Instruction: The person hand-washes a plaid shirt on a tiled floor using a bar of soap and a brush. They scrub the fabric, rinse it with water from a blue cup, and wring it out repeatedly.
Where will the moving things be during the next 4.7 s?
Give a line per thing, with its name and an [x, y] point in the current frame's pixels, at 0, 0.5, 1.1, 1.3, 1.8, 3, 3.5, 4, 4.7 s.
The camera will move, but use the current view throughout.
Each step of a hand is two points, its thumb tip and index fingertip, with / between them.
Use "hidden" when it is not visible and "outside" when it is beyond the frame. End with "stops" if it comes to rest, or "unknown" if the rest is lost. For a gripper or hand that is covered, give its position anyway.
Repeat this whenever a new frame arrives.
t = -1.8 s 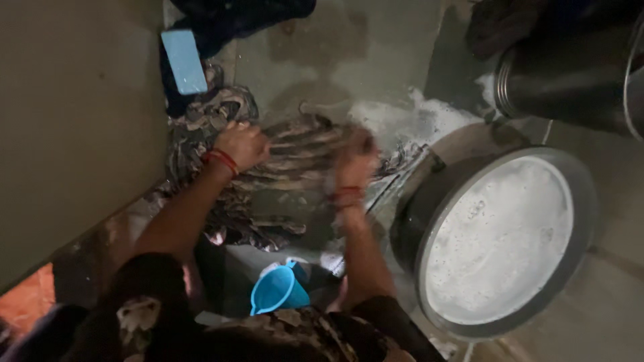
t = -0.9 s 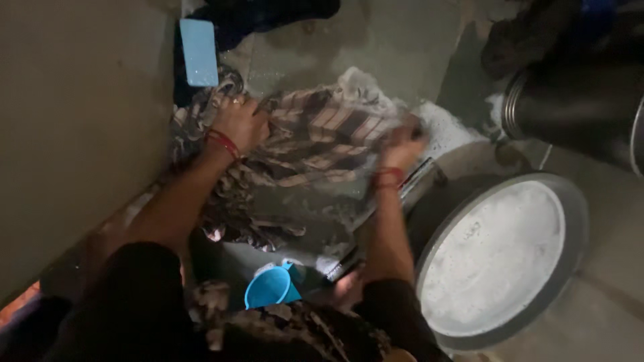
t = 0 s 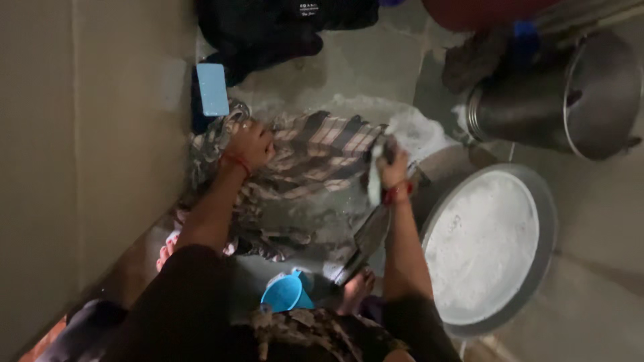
plaid shirt: [292, 161] [295, 161] [244, 181] [276, 173] [447, 86] [379, 116] [380, 95] [383, 90] [355, 104]
black scrub brush: [382, 166] [336, 247] stops
left hand: [269, 146]/[267, 139] [274, 154]/[270, 148] [231, 187]/[245, 180] [294, 133]/[314, 123] [370, 100]/[386, 95] [375, 109]/[375, 103] [357, 7]/outside [365, 101]/[369, 69] [274, 218]/[274, 215]
right hand: [378, 158]/[391, 139] [342, 167]/[371, 144] [243, 217]/[256, 191] [317, 156]/[322, 144] [413, 155]/[415, 134] [360, 156]/[377, 140] [364, 155]/[380, 141] [394, 126]/[406, 111] [339, 160]/[355, 146]

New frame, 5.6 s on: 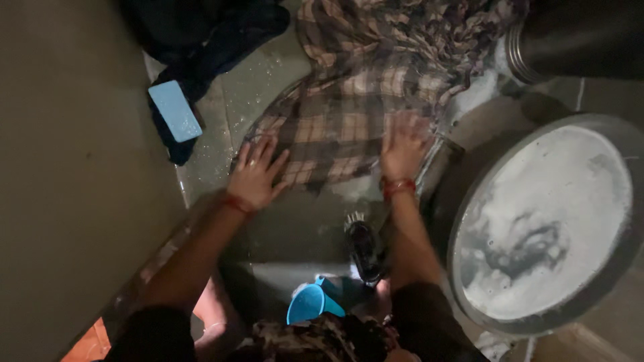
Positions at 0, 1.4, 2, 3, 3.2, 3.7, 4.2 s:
plaid shirt: [377, 80] [382, 90] [372, 87] [378, 71] [372, 71] [369, 85] [374, 94]
blue soap bar: [175, 111] [175, 111] [171, 89] [289, 150] [378, 98] [176, 118] [176, 118]
left hand: [290, 183]/[287, 149] [270, 196]/[261, 173] [268, 191]/[262, 169] [266, 189]/[259, 168] [265, 190]/[260, 169] [264, 193]/[260, 173] [262, 197]/[258, 176]
right hand: [380, 135]/[392, 114] [280, 127]/[289, 97] [175, 115]/[161, 73] [301, 155]/[304, 143] [355, 98]/[370, 94] [221, 148]/[215, 108] [281, 166]/[288, 140]

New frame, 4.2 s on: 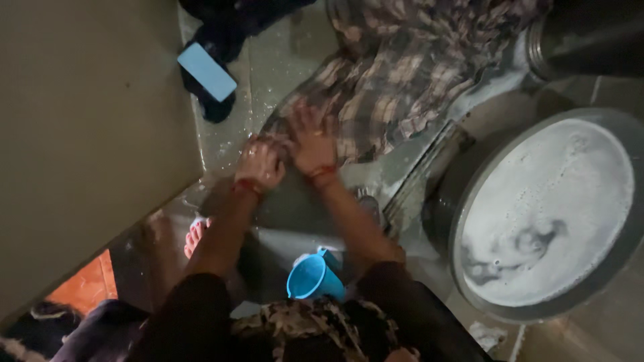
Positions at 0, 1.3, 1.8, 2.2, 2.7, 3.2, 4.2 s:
plaid shirt: [402, 65] [376, 56] [382, 51] [387, 66] [368, 73] [362, 80] [372, 77]
black scrub brush: [368, 211] [363, 216] [349, 141] [417, 112] [413, 113] [427, 90] [405, 109]
left hand: [282, 163]/[279, 142] [296, 167]/[294, 157] [297, 185]/[298, 169] [340, 122]/[346, 97] [308, 184]/[319, 158] [278, 189]/[283, 181] [286, 191]/[288, 181]
right hand: [302, 134]/[311, 108] [354, 222]/[352, 189] [348, 139]/[341, 111] [403, 118]/[414, 85] [392, 120]/[424, 90] [396, 97]/[404, 78] [381, 116]/[386, 94]

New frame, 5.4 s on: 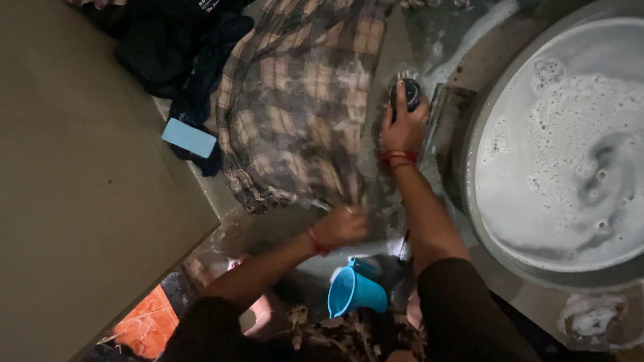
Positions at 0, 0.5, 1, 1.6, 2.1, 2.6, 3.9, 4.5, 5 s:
plaid shirt: [302, 96] [303, 75] [299, 80] [300, 89] [305, 73] [304, 69] [313, 77] [305, 78] [318, 76]
black scrub brush: [404, 101] [406, 101] [312, 146] [342, 68] [362, 119] [310, 122] [316, 144] [277, 171] [277, 64]
left hand: [357, 229]/[355, 226] [316, 150]/[315, 120] [322, 201]/[314, 200] [318, 208]/[311, 209] [333, 166]/[324, 149] [287, 199]/[281, 196] [304, 177]/[301, 166] [267, 194]/[266, 184] [280, 193]/[275, 184]
right hand: [388, 105]/[401, 81] [390, 106]/[403, 81] [315, 157]/[316, 135] [326, 90]/[320, 68] [343, 133]/[343, 108] [313, 141]/[293, 115] [311, 147]/[307, 128] [292, 160]/[283, 139] [275, 77]/[269, 48]

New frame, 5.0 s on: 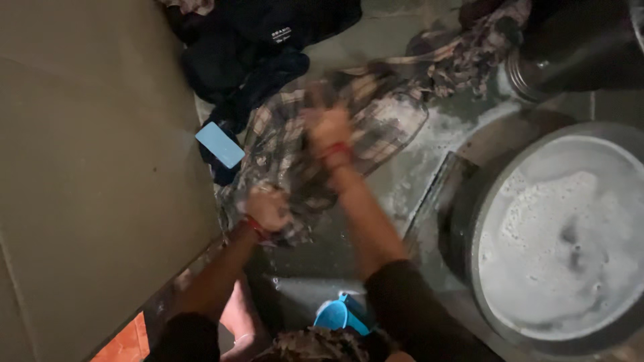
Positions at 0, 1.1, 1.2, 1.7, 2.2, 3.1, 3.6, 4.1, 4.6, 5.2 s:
plaid shirt: [347, 121] [374, 177] [366, 181] [374, 175] [382, 171] [385, 134] [370, 156] [366, 153] [369, 150] [348, 166]
black scrub brush: [321, 104] [446, 126] [442, 125] [412, 155] [408, 157] [411, 156] [294, 183] [288, 179] [425, 153] [422, 141]
left hand: [290, 215]/[286, 206] [272, 212]/[266, 205] [273, 209]/[266, 204] [290, 211]/[286, 199] [330, 213]/[321, 207] [370, 172]/[361, 146] [267, 170]/[268, 142] [253, 173]/[253, 146] [344, 204]/[342, 174] [276, 202]/[269, 202]
right hand: [315, 113]/[318, 89] [414, 137]/[425, 115] [409, 133]/[419, 115] [399, 160]/[406, 139] [394, 162]/[404, 144] [396, 162]/[409, 143] [300, 178]/[313, 163] [293, 174]/[314, 157] [409, 158]/[420, 138] [398, 151]/[413, 132]

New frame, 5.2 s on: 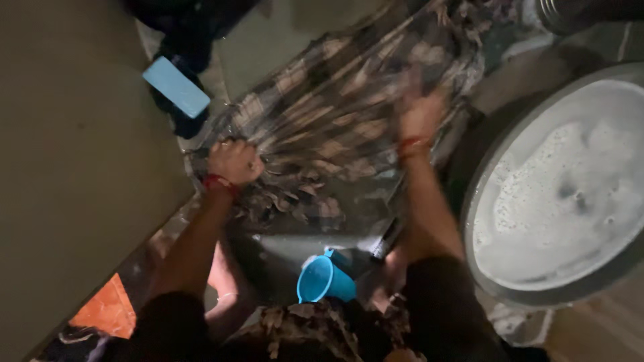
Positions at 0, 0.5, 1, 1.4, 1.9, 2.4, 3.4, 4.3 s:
plaid shirt: [337, 116] [337, 117] [337, 118] [351, 115] [349, 144] [354, 147] [354, 140] [326, 102]
black scrub brush: [423, 85] [396, 95] [398, 113] [373, 167] [420, 101] [424, 105] [423, 108] [456, 33]
left hand: [257, 157]/[250, 157] [257, 161]/[250, 161] [257, 165]/[250, 164] [321, 146]/[320, 128] [296, 194]/[294, 189] [349, 38]/[350, 32] [333, 48]/[331, 47] [348, 177]/[348, 140]
right hand: [395, 98]/[413, 74] [385, 100]/[387, 95] [366, 120]/[378, 103] [364, 168]/[373, 145] [394, 101]/[417, 80] [408, 104]/[433, 83] [409, 109]/[431, 88] [444, 36]/[467, 11]

